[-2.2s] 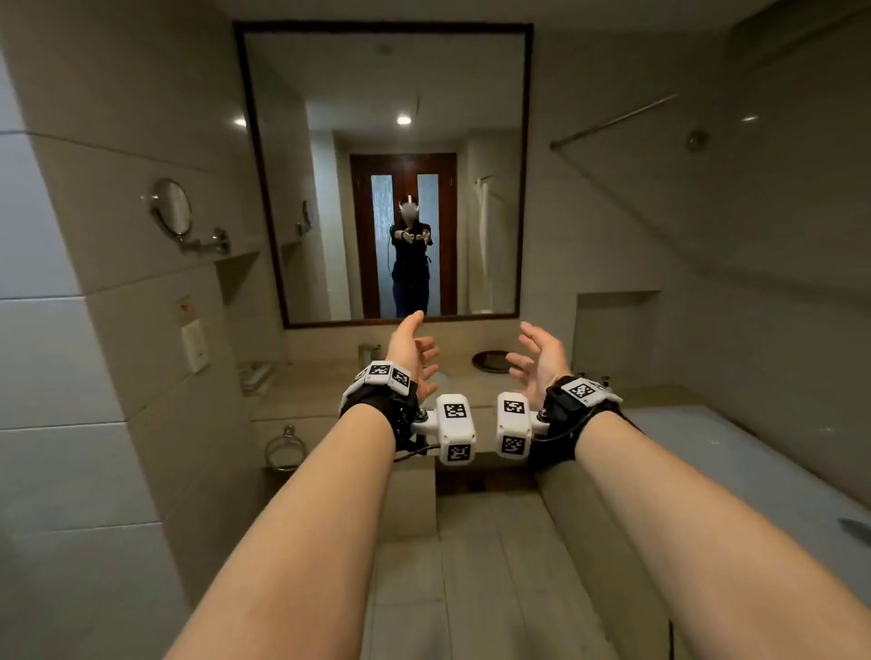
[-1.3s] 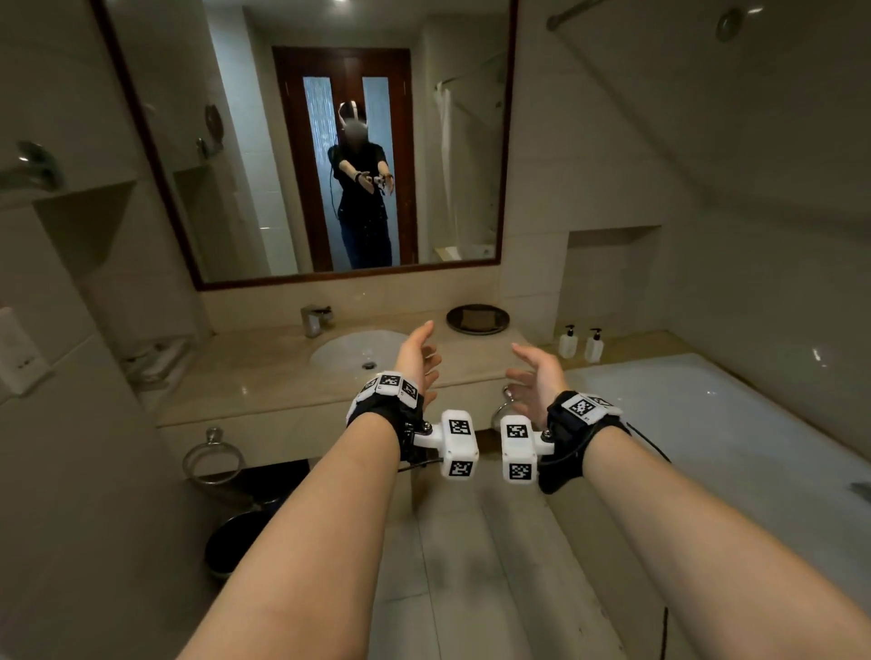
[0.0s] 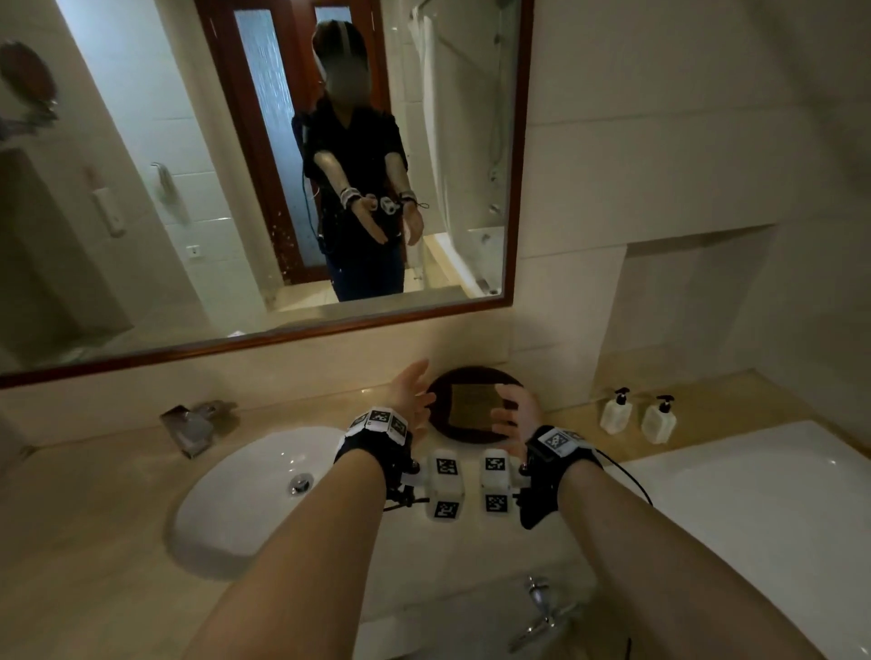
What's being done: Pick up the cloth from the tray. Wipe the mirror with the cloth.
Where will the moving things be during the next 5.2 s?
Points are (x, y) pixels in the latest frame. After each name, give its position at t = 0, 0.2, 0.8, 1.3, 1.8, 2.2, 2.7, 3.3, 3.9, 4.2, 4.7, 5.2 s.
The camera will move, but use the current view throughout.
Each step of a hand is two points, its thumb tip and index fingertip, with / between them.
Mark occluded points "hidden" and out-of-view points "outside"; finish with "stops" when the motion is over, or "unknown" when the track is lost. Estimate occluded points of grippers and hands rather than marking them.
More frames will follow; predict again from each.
brown striped cloth: (474, 406) (474, 406) (474, 406) (474, 406) (475, 403) (476, 398) (478, 329) (472, 294) (482, 229) (489, 221) (500, 212) (487, 196)
left hand: (431, 361)/(432, 384) (429, 340)/(432, 363) (451, 350)/(450, 374) (455, 362)/(446, 379) (460, 390)/(447, 390) (456, 387)/(455, 384) (454, 330)/(454, 323) (448, 292)/(446, 286) (457, 228)/(456, 224) (460, 218)/(452, 218) (467, 206)/(473, 224) (502, 223)/(489, 191)
right hand: (492, 387)/(490, 396) (481, 367)/(484, 376) (506, 369)/(505, 381) (502, 378)/(501, 385) (494, 388)/(496, 392) (494, 388)/(499, 383) (494, 321)/(497, 317) (490, 282)/(492, 277) (500, 222)/(504, 222) (502, 213)/(507, 212) (509, 196)/(519, 205) (516, 150)/(528, 168)

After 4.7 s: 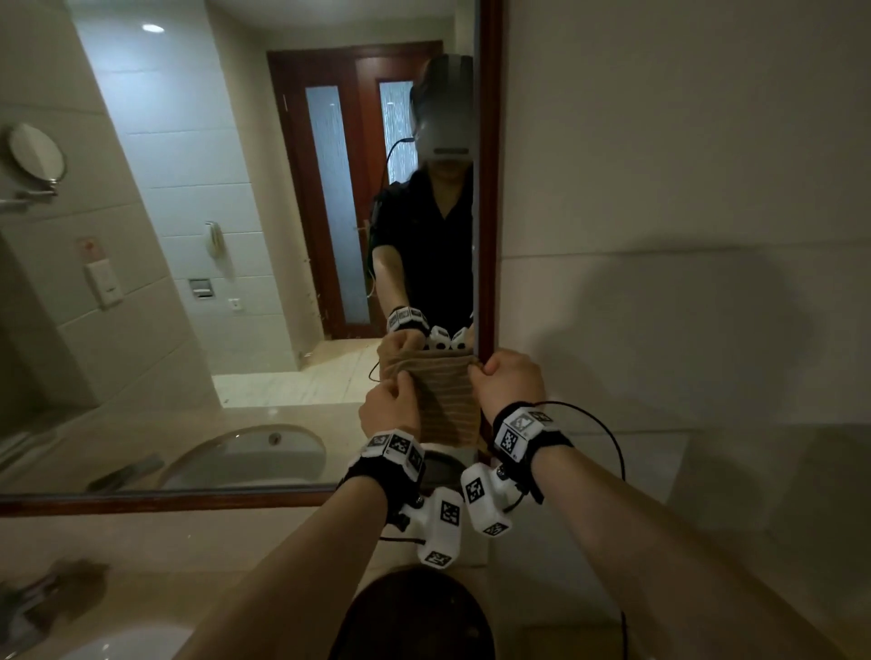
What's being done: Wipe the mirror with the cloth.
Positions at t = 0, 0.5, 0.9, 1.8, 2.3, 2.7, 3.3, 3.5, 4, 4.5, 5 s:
brown striped cloth: (441, 399) (428, 367) (430, 287) (428, 367) (423, 288) (394, 230) (380, 314) (362, 239) (343, 322) (307, 305) (293, 358)
left hand: (403, 371)/(413, 397) (460, 401)/(443, 349) (469, 334)/(457, 281) (449, 423)/(457, 374) (455, 341)/(457, 286) (425, 281)/(423, 224) (409, 358)/(401, 305) (404, 277)/(386, 220) (367, 374)/(365, 316) (299, 359)/(305, 314) (280, 420)/(282, 370)
right hand: (472, 363)/(484, 382) (480, 299)/(499, 329) (490, 255)/(499, 279) (487, 258)/(501, 280) (487, 258)/(498, 280) (487, 260)/(503, 282) (488, 256)/(502, 280) (487, 255)/(499, 278) (336, 367)/(328, 334) (289, 352)/(314, 311) (273, 411)/(296, 362)

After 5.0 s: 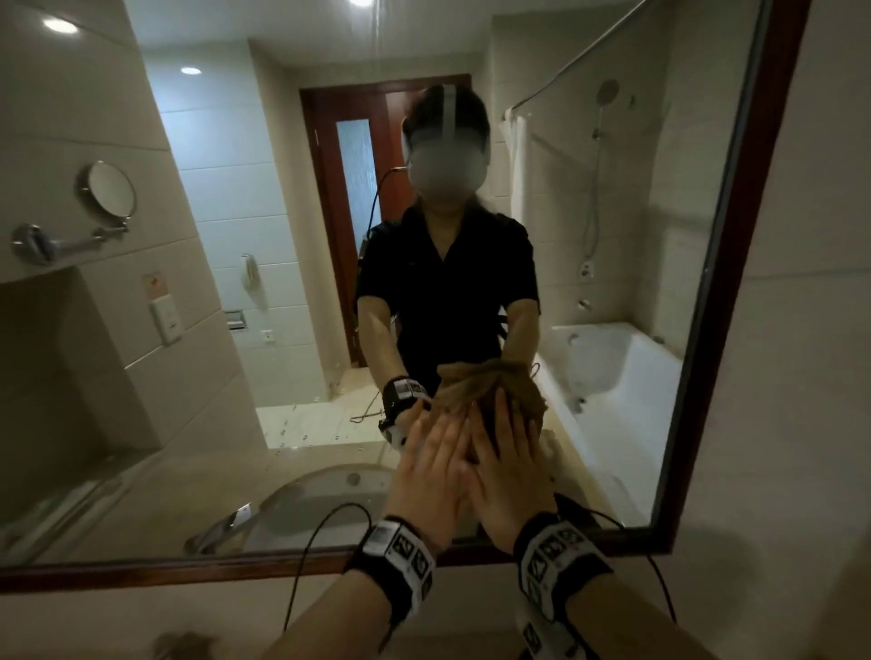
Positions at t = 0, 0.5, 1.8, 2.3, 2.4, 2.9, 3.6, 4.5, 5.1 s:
brown striped cloth: (490, 401) (479, 419) (389, 471) (356, 410) (341, 351) (361, 497) (307, 515) (262, 531) (373, 526)
left hand: (472, 472)/(462, 414) outside/(397, 591) (337, 643)/(371, 565) (335, 638)/(370, 564) (337, 639)/(371, 564) (333, 658)/(369, 585) (273, 649)/(302, 609) (234, 656)/(268, 604) (265, 643)/(293, 595)
right hand: (462, 462)/(479, 405) (445, 456)/(448, 406) (356, 507)/(359, 463) (319, 445)/(322, 402) (303, 384)/(306, 339) (348, 561)/(324, 509) (298, 579)/(274, 531) (258, 588)/(232, 556) (381, 571)/(354, 548)

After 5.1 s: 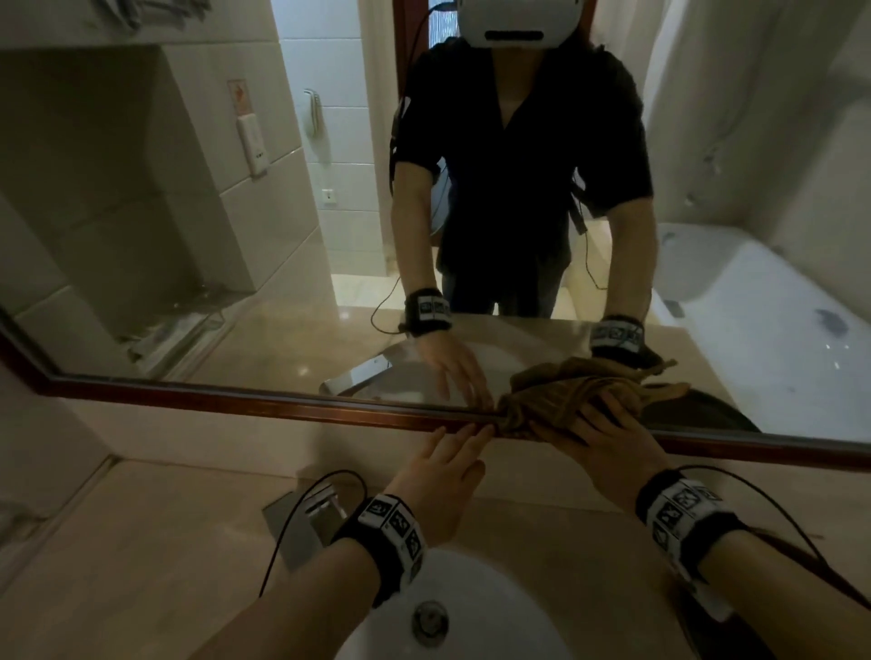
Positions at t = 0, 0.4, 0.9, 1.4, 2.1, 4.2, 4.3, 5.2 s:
brown striped cloth: (574, 399) (621, 408) (606, 207) (551, 390) (503, 391) (626, 189) (621, 176) (550, 404)
left hand: (464, 497)/(485, 456) (523, 498)/(540, 464) (546, 529)/(542, 488) (532, 535)/(530, 486) (476, 511)/(484, 475) unknown
right hand: (588, 447)/(548, 418) (649, 478)/(593, 433) (556, 281)/(543, 212) (559, 450)/(516, 406) (508, 454)/(471, 402) (580, 256)/(573, 176) (573, 251)/(568, 169) (556, 469)/(529, 439)

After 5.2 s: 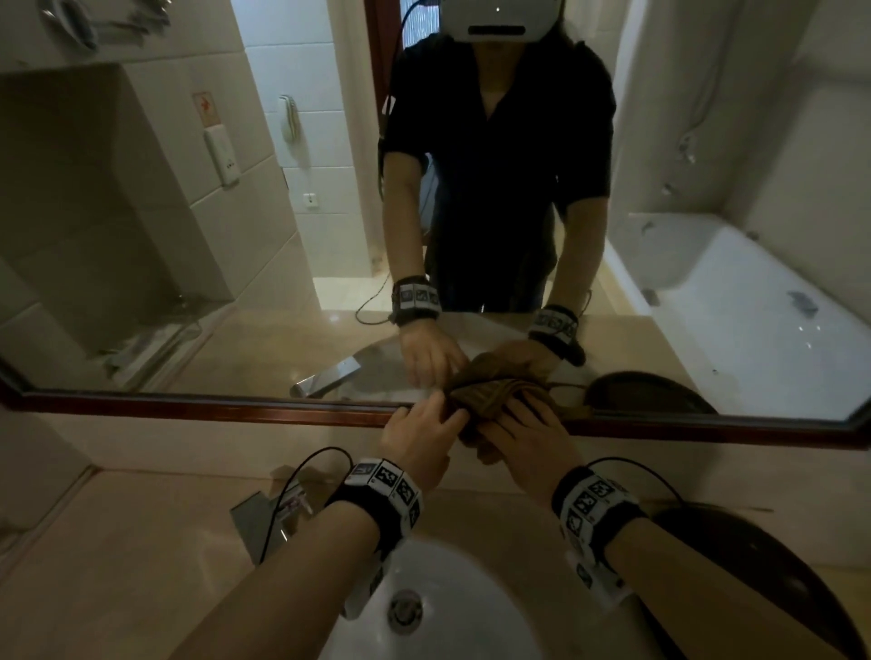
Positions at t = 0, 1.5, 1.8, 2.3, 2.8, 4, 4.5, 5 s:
brown striped cloth: (498, 396) (450, 453) (460, 481) (463, 385) (463, 292) (447, 338) (350, 172) (367, 353)
left hand: (451, 452)/(468, 407) (402, 449)/(422, 436) (399, 445)/(426, 468) (422, 384)/(417, 360) (409, 301)/(401, 283) (329, 481)/(347, 423) (339, 421)/(353, 411) (319, 432)/(358, 416)
right hand: (506, 458)/(481, 431) (518, 450)/(496, 453) (522, 454)/(502, 466) (512, 392)/(493, 388) (523, 301)/(514, 291) (414, 401)/(405, 354) (303, 242)/(296, 181) (355, 408)/(329, 360)

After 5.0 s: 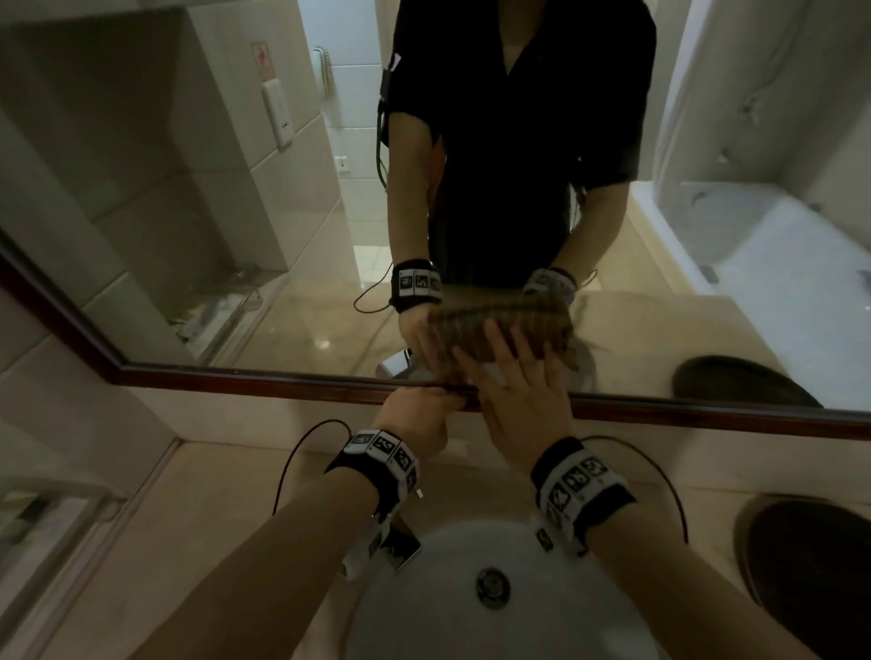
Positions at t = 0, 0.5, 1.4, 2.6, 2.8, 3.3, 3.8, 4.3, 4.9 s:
brown striped cloth: (499, 337) (490, 330) (466, 364) (392, 51) (405, 279) (393, 290) (385, 342) (356, 232) (391, 357)
left hand: (439, 418)/(474, 401) (431, 420)/(472, 400) (409, 441)/(429, 426) (362, 428)/(373, 404) (361, 425)/(374, 393) (359, 417)/(380, 388) (349, 412)/(343, 421) (349, 422)/(347, 422) (296, 450)/(312, 437)
right hand: (484, 395)/(460, 345) (483, 403)/(453, 341) (455, 426)/(439, 381) (345, 144)/(340, 62) (376, 358)/(367, 305) (367, 349)/(357, 294) (360, 399)/(357, 353) (323, 303)/(317, 244) (373, 412)/(363, 363)

